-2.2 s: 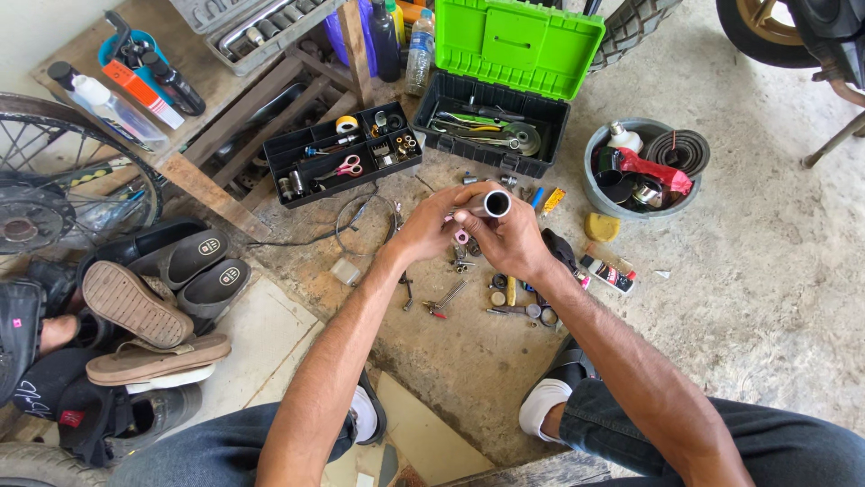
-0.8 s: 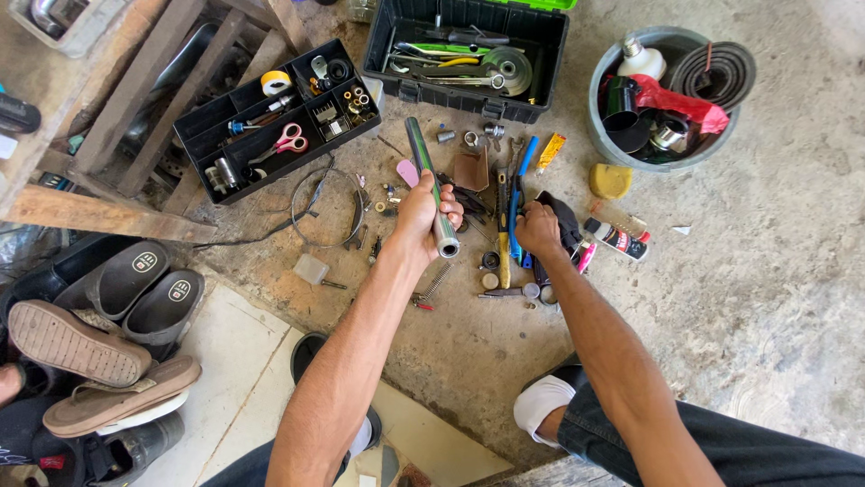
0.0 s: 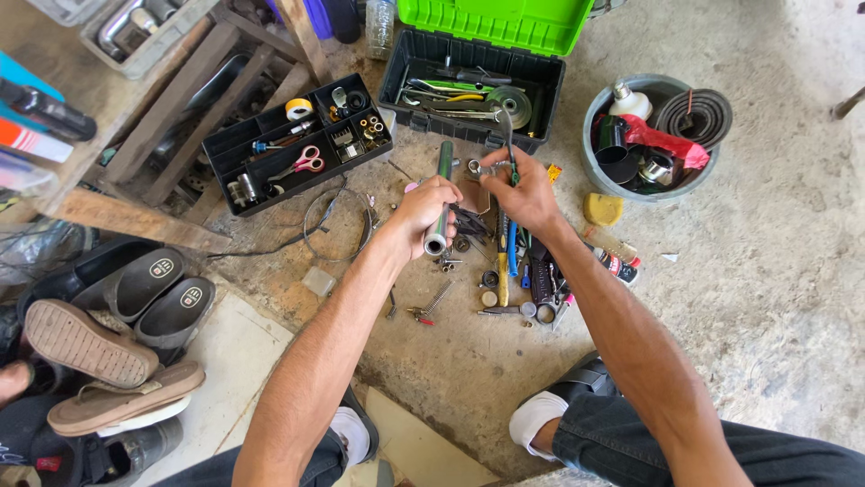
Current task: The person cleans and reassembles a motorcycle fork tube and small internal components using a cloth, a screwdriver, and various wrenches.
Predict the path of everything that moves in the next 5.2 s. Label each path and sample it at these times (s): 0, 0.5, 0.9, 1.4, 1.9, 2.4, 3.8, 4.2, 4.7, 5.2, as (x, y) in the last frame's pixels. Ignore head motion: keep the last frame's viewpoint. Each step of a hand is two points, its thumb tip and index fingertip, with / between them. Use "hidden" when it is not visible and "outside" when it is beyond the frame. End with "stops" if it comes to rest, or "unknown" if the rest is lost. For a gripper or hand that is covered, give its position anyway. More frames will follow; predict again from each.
chrome fork tube: (441, 196) (484, 195) (423, 250) (388, 246) (392, 248) (392, 245) (364, 258) (390, 223) (392, 239) (450, 180)
green and black toothbrush: (512, 160) (490, 219) (500, 223) (519, 232) (462, 272) (458, 280) (497, 230) (501, 228) (505, 228) (586, 228)
left hand: (453, 199)/(456, 197) (458, 174)/(489, 221) (472, 235)/(438, 250) (423, 215)/(390, 252) (416, 213)/(395, 242) (412, 219)/(396, 242) (308, 174)/(308, 225) (267, 159)/(283, 200) (429, 253)/(408, 223) (442, 225)/(432, 215)
right hand: (488, 177)/(488, 167) (459, 237)/(458, 219) (445, 252)/(439, 240) (522, 212)/(497, 226) (464, 282)/(453, 276) (450, 291)/(446, 277) (448, 281)/(461, 230) (489, 250)/(497, 229) (498, 233)/(508, 217) (492, 236)/(563, 172)

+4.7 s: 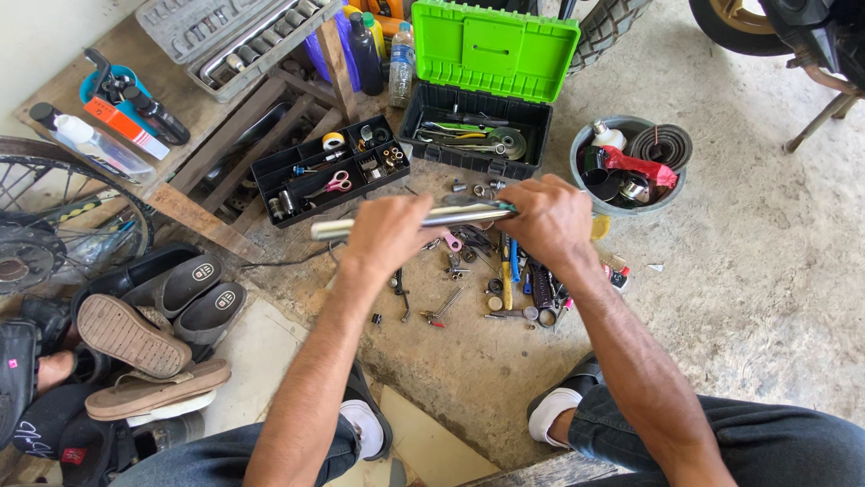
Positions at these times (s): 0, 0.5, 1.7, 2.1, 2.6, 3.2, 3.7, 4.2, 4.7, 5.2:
chrome fork tube: (412, 219) (459, 172) (394, 194) (382, 203) (406, 173) (384, 188) (392, 186) (399, 186) (413, 166) (357, 172)
green and black toothbrush: (503, 207) (563, 166) (523, 179) (528, 185) (542, 164) (510, 230) (523, 242) stops
black cloth: (543, 249) (543, 249) (543, 249) (543, 249) (543, 249) (543, 249) (543, 249) (543, 237) (548, 181) (438, 215)
left hand: (441, 233)/(424, 210) (453, 205)/(444, 203) (423, 182)/(407, 193) (418, 202)/(410, 196) (427, 177)/(413, 199) (390, 159)/(385, 186) (411, 171)/(401, 193) (418, 166)/(408, 190) (430, 133)/(429, 161) (337, 128)/(372, 176)
right hand: (498, 212)/(505, 197) (496, 183)/(544, 127) (515, 191)/(516, 165) (524, 196)/(524, 172) (548, 174)/(534, 170) (505, 235)/(511, 230) (515, 235)/(528, 222) (540, 251)/(552, 235) (542, 182)/(546, 163) (413, 244)/(424, 180)

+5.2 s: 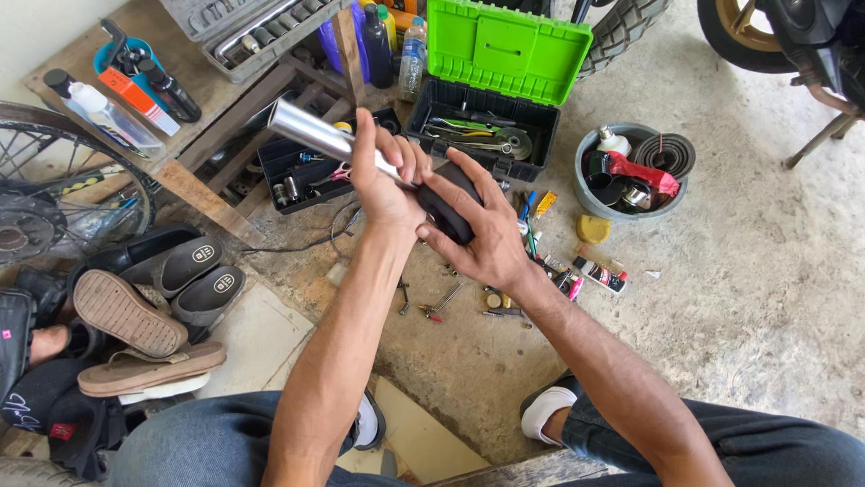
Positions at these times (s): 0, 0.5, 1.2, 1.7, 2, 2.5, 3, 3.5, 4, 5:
chrome fork tube: (372, 160) (363, 167) (468, 176) (523, 168) (479, 189) (466, 188) (529, 183) (481, 181) (473, 165) (505, 179)
black cloth: (450, 200) (496, 221) (484, 194) (502, 173) (507, 178) (515, 178) (461, 209) (544, 165) (647, 122) (476, 206)
left hand: (354, 116)/(385, 164) (321, 125)/(366, 179) (372, 115)/(369, 122) (434, 207)/(412, 196) (416, 191)/(414, 182) (416, 193)/(411, 180) (453, 222)/(447, 190) (418, 195)/(409, 191) (433, 222)/(412, 209) (444, 260)/(444, 244)
right hand: (422, 231)/(436, 169) (481, 250)/(475, 197) (490, 216)/(483, 163) (497, 183)/(485, 152) (505, 210)/(512, 137) (514, 204)/(514, 150) (466, 209)/(453, 179) (537, 164)/(546, 136) (610, 136)/(657, 98) (456, 207)/(454, 191)

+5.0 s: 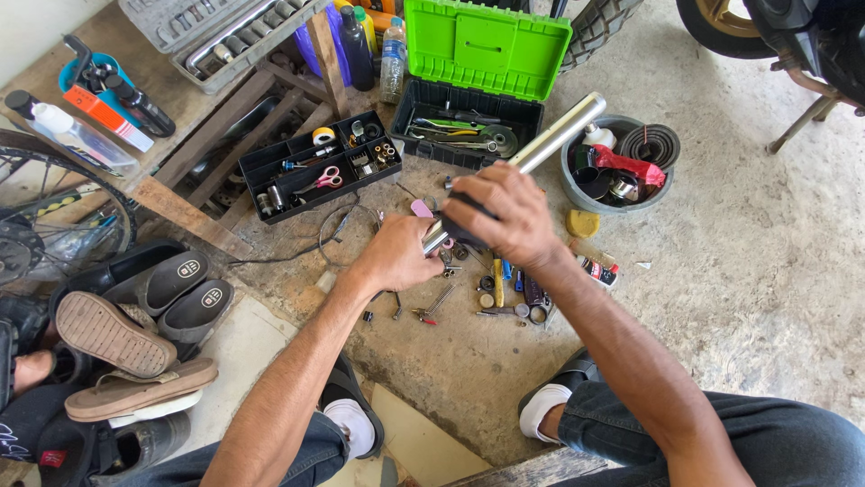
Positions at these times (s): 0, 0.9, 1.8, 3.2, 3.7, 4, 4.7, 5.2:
chrome fork tube: (493, 183) (507, 161) (519, 225) (486, 155) (498, 207) (494, 201) (471, 207) (455, 203)
black cloth: (466, 216) (540, 175) (475, 223) (462, 203) (563, 127) (549, 141) (509, 184) (569, 215)
left hand: (435, 268)/(434, 251) (458, 249)/(453, 235) (430, 232)/(436, 194) (464, 263)/(449, 255) (463, 306)/(449, 294) (458, 275)/(448, 269) (411, 244)/(408, 236) (407, 242)/(402, 231)
right hand: (445, 215)/(442, 199) (561, 129)/(535, 133) (489, 235)/(460, 191) (452, 225)/(442, 189) (539, 126)/(549, 109) (539, 141)/(542, 120) (496, 178)/(503, 172) (566, 206)/(584, 202)

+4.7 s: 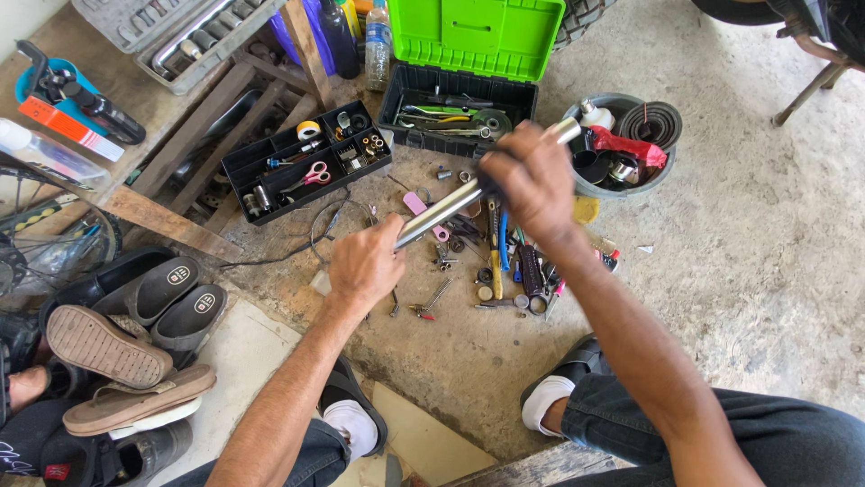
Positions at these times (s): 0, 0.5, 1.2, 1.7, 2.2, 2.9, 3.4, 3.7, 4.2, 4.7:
chrome fork tube: (459, 199) (444, 195) (451, 191) (443, 189) (437, 144) (429, 107) (436, 112) (434, 116) (441, 99) (441, 99)
black cloth: (495, 176) (564, 200) (531, 228) stops
left hand: (399, 240)/(395, 233) (396, 238)/(390, 226) (409, 226)/(400, 222) (399, 209)/(396, 193) (415, 157)/(404, 138) (412, 119)/(406, 105) (413, 124)/(410, 112) (413, 127)/(410, 113) (412, 111)/(409, 91) (402, 127)/(398, 116)
right hand: (482, 169)/(488, 164) (560, 191)/(580, 185) (525, 221)/(547, 187) (514, 193)/(499, 156) (489, 157)/(487, 139) (467, 118)/(465, 102) (470, 121)/(463, 104) (470, 122)/(463, 105) (470, 114)/(469, 92) (467, 131)/(467, 111)

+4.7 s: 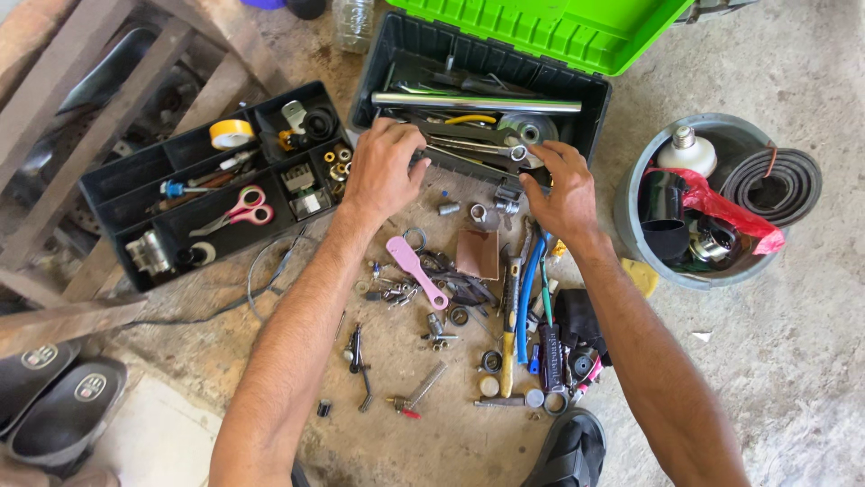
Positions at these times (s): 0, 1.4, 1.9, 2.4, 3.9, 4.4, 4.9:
small wire clip: hidden hidden (361, 287) (424, 366) (489, 461) (419, 316) (435, 295)
small wire clip: hidden hidden (422, 272) (506, 293) outside (482, 315) hidden
left hand: (424, 164)/(420, 148) (350, 278)/(342, 275) (358, 296)/(346, 291) (440, 375)/(426, 360) outside/(505, 452) (431, 329)/(433, 324) (435, 298)/(439, 298)
right hand: (525, 179)/(533, 148) (414, 287)/(416, 272) (427, 276)/(434, 270) (512, 302)/(502, 300) outside (480, 319)/(484, 306) (478, 307)/(487, 301)

